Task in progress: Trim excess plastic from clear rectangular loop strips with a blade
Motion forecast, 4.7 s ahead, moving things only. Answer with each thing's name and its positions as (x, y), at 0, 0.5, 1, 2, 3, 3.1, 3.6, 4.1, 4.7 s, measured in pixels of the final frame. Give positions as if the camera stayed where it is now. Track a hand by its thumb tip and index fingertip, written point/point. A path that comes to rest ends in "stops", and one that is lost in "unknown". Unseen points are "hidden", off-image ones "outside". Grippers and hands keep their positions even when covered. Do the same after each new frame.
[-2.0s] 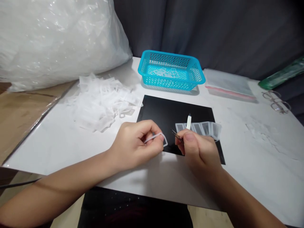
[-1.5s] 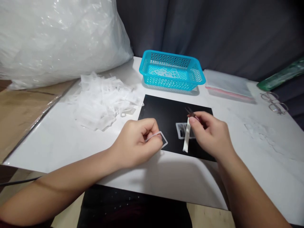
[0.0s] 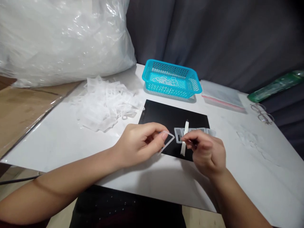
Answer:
pink thread snips: (189, 142) (182, 145) (179, 146) (178, 146) (177, 146) (177, 146) (179, 146) (177, 146) (182, 142)
single clear rectangular loop: (166, 141) (169, 146) (171, 148) (171, 148) (167, 150) stops
left hand: (165, 136)/(168, 139) (168, 143)/(169, 144) (168, 146)/(171, 145) (168, 145)/(171, 148) (168, 145)/(170, 149) (168, 145)/(169, 150) (169, 144)/(170, 149) (167, 145)/(169, 150) (168, 146)/(170, 151)
right hand: (201, 139)/(183, 141) (192, 140)/(184, 148) (188, 141)/(181, 150) (187, 141)/(183, 150) (185, 139)/(184, 150) (186, 139)/(184, 150) (189, 139)/(182, 149) (187, 140)/(183, 150) (192, 138)/(186, 148)

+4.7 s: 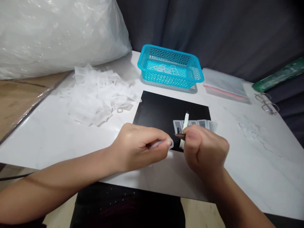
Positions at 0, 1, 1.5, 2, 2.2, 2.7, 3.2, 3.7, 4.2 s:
pink thread snips: (181, 136) (218, 106) (210, 110) (207, 108) (208, 108) (212, 111) stops
single clear rectangular loop: (166, 144) (137, 133) (135, 134) (160, 104) (166, 73) hidden hidden hidden hidden
white-handled craft blade: (184, 129) (184, 129) (184, 129) (184, 129) (184, 129) (206, 142) (265, 136) (296, 119) (224, 144)
long clear strip of loops: (195, 125) (195, 125) (195, 125) (195, 125) (195, 125) (197, 133) (178, 133) (187, 123) (176, 117)
left hand: (165, 140)/(168, 145) (138, 124)/(125, 136) (134, 123)/(122, 134) (162, 94)/(160, 99) (172, 70)/(170, 74) (177, 126)/(176, 124) (133, 118)/(138, 121) (167, 140)/(173, 134) (163, 141)/(170, 135)
right hand: (192, 130)/(185, 141) (217, 104)/(216, 109) (208, 111)/(209, 105) (209, 111)/(205, 106) (212, 111)/(207, 103) (192, 119)/(183, 119) (192, 114)/(187, 115) (199, 114)/(193, 113) (183, 139)/(182, 141)

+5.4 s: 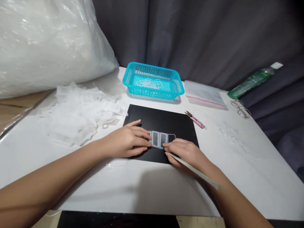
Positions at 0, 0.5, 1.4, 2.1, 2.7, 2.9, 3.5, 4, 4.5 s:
white-handled craft blade: (191, 168) (191, 171) (177, 175) (162, 178) (154, 186) (151, 184) (138, 186) (139, 183) (140, 186)
long clear strip of loops: (154, 139) (153, 140) (151, 142) (148, 142) (146, 143) (146, 144) (146, 146) (150, 145) (149, 145)
left hand: (145, 148)/(153, 148) (146, 152)/(150, 154) (137, 151)/(145, 138) (125, 154)/(143, 138) (115, 147)/(133, 136) (117, 147)/(132, 139) (115, 145)/(131, 135) stops
right hand: (169, 151)/(167, 155) (166, 153)/(164, 153) (154, 155)/(152, 156) (143, 156)/(141, 158) (134, 162)/(132, 162) (134, 159)/(131, 160) (122, 160)/(120, 162) stops

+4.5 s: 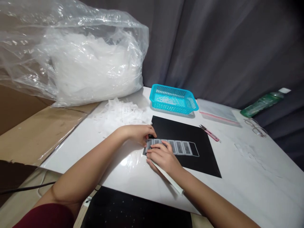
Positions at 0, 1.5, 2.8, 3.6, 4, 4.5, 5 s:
white-handled craft blade: (167, 177) (199, 165) (168, 156) (197, 164) (197, 171) (201, 172) (196, 172)
short folded clear loop strip: hidden (166, 142) (144, 145) (155, 143) (171, 138) (176, 140) (174, 143)
left hand: (145, 146)/(156, 139) (168, 143)/(165, 135) (111, 128)/(109, 125) (154, 133)/(152, 132) (163, 147)/(165, 145) (164, 149)/(167, 148) (166, 140)/(159, 137)
right hand: (148, 158)/(148, 158) (177, 143)/(181, 145) (150, 138)/(159, 140) (164, 144)/(173, 147) (177, 141)/(189, 148) (186, 146)/(196, 158) (180, 147)/(190, 157)

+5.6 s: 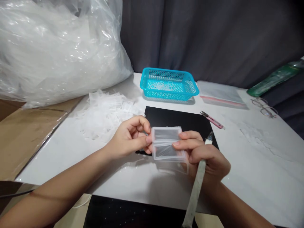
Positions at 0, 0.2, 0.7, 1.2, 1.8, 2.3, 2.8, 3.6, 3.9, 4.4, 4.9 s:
white-handled craft blade: (198, 182) (198, 181) (192, 178) outside (214, 132) (202, 151) (201, 155) (216, 146) (198, 143) (197, 145) (202, 154)
long clear strip of loops: (170, 148) (170, 148) (170, 148) (170, 148) (185, 140) (166, 137) (159, 140) (164, 140) (162, 138) stops
left hand: (156, 139)/(146, 133) (155, 139)/(148, 133) (157, 139)/(159, 131) (105, 96)/(101, 94) (175, 151)/(181, 150) (163, 143)/(157, 132) (130, 138)/(137, 132) (168, 172)/(174, 156) (165, 163)/(173, 156) (164, 159)/(174, 156) (163, 159)/(174, 157)
right hand: (176, 147)/(190, 167) (176, 147)/(190, 166) (175, 148)/(184, 166) (270, 132)/(245, 128) (193, 140)/(191, 139) (192, 138)/(188, 138) (190, 145)/(196, 149) (187, 145)/(187, 143) (178, 149)/(177, 151) (177, 151)/(174, 152) (180, 154)/(179, 158)

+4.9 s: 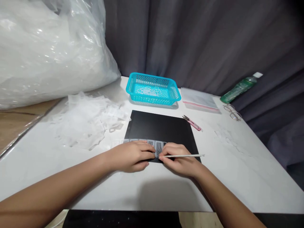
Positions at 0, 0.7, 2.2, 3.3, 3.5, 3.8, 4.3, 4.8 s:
white-handled craft blade: (182, 156) (184, 172) (173, 148) (170, 183) (196, 149) (230, 128) (200, 150) (172, 158)
long clear strip of loops: (145, 142) (148, 145) (145, 148) (147, 147) (149, 148) (146, 151) (150, 148) (135, 144)
thin clear plastic offcut: hidden hidden hidden hidden (169, 131) (208, 129) hidden hidden
left hand: (147, 163)/(158, 161) (146, 164)/(155, 160) (140, 159)/(145, 161) (142, 159)/(145, 161) (140, 159)/(146, 161) (140, 158)/(146, 163) (146, 153)/(155, 148) (154, 153)/(162, 137)
right hand: (163, 157)/(162, 161) (170, 149)/(166, 152) (151, 155)/(155, 160) (160, 152)/(156, 155) (182, 129)/(179, 129) (215, 123)/(215, 126) (174, 135)/(172, 134) (159, 148)/(168, 145)

